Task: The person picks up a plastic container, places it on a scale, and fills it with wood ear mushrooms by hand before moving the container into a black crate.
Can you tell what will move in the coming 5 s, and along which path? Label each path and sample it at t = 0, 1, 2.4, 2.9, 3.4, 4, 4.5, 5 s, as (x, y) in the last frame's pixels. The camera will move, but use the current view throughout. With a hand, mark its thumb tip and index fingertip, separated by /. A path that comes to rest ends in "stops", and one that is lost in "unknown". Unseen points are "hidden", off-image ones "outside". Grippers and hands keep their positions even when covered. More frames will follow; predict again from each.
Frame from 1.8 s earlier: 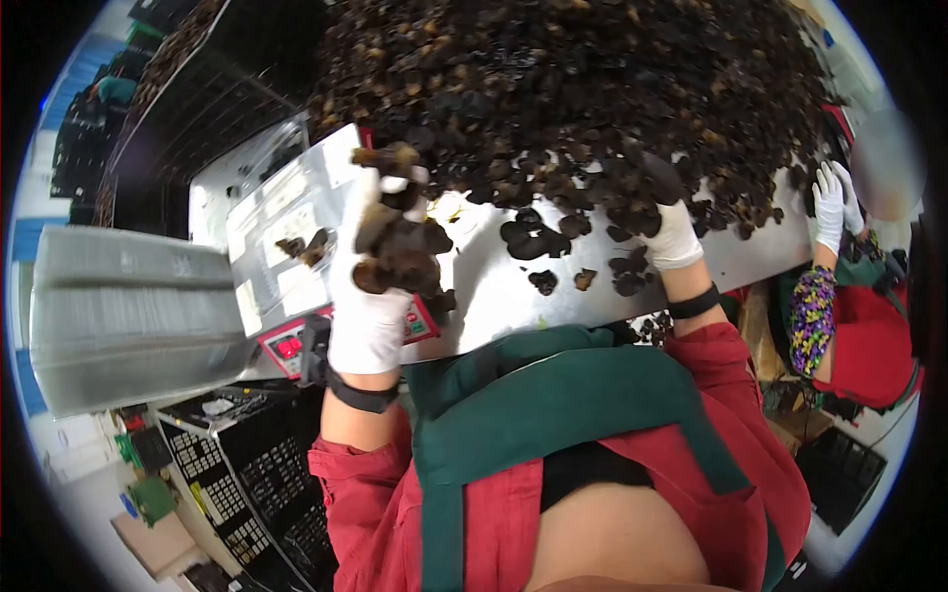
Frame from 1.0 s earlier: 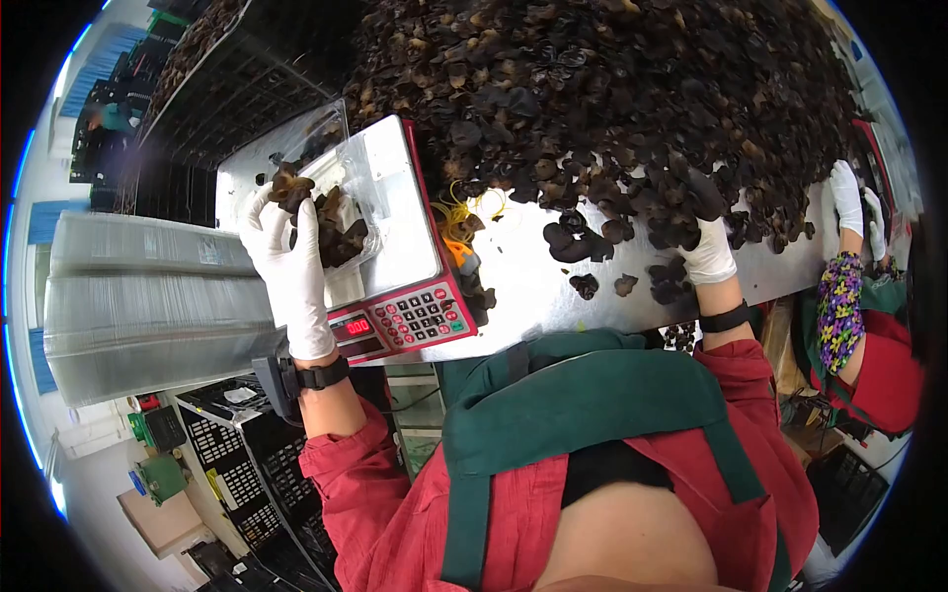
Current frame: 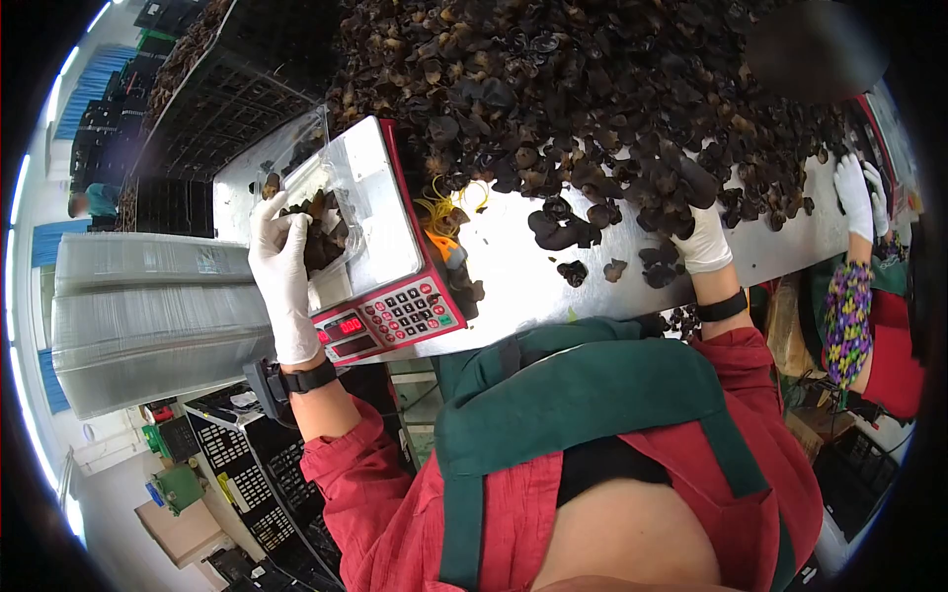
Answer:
large handful of dark wood ear mushrooms: (670, 192) (709, 212) (674, 196) (357, 150) (329, 230) stops
dark wood ear mushroom piece: hidden hidden hidden hidden (255, 202) (262, 235) (264, 223) (627, 170)
left hand: (298, 215)/(301, 213) (676, 201)/(698, 159) (523, 299)/(539, 284) (294, 287)/(274, 266) (288, 305)/(264, 281) (292, 281)/(282, 275) (290, 275)/(277, 271) (271, 268)/(261, 269)
right hand: (664, 189)/(657, 153) (733, 206)/(696, 171) (669, 226)/(661, 185) (317, 129)/(301, 141) (271, 211)/(267, 198) (271, 230)/(263, 226) (266, 224)/(260, 226) (622, 173)/(612, 153)

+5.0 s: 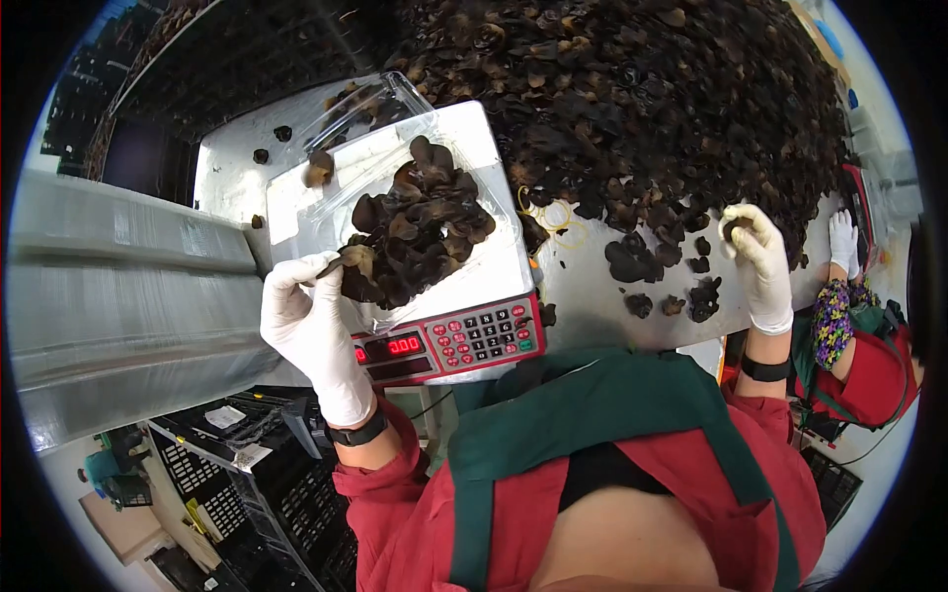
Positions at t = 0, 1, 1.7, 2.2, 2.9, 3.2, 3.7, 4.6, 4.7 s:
small handful of black wood ear mushrooms: (633, 259) (633, 259) (633, 259) (633, 259) (633, 259) (638, 265) (612, 259) (390, 213) (394, 210)
dark wood ear mushroom piece: (736, 228) (717, 250) hidden hidden hidden hidden hidden hidden hidden
small brown wood ear mushroom piece: (318, 167) (324, 167) (321, 154) (300, 213) hidden hidden hidden hidden hidden
left hand: (336, 263)/(321, 263) (325, 158)/(322, 149) (342, 156)/(353, 147) (330, 213)/(328, 202) (582, 317)/(610, 289) (632, 324)/(648, 307) (611, 346)/(623, 335) (335, 221)/(330, 192) (328, 209)/(328, 196)
right hand: (734, 230)/(724, 210) (719, 253)/(702, 237) (749, 359)/(745, 345) (723, 311)/(731, 280) (686, 300)/(691, 286) (669, 279)/(677, 271) (619, 266)/(619, 256) (399, 214)/(362, 168) (402, 201)/(361, 159)

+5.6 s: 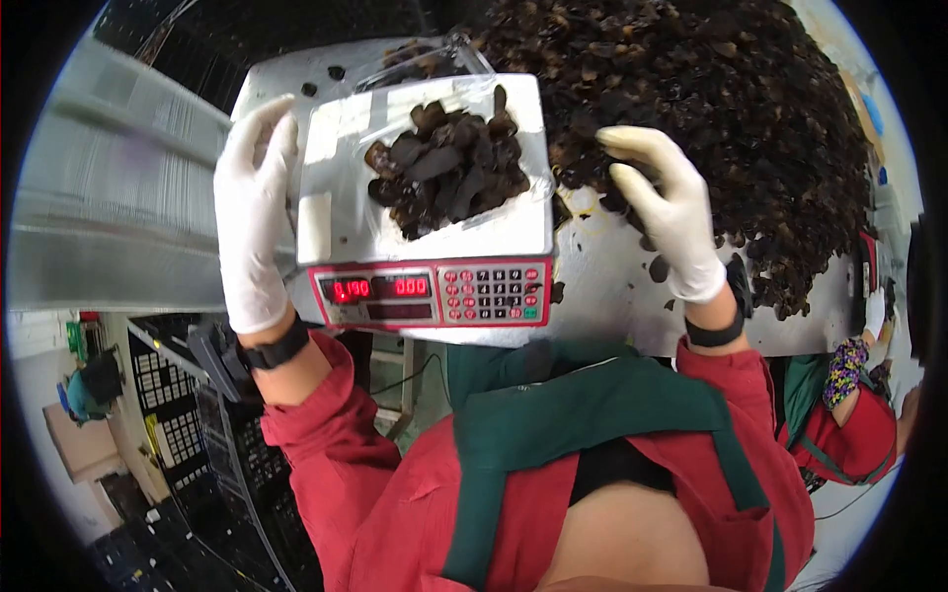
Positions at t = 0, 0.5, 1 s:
left hand: (290, 123)/(289, 101) (412, 117)/(407, 71) (438, 95)/(448, 77)
right hand: (619, 168)/(609, 136) (738, 294)/(741, 274) (731, 289)/(736, 270)

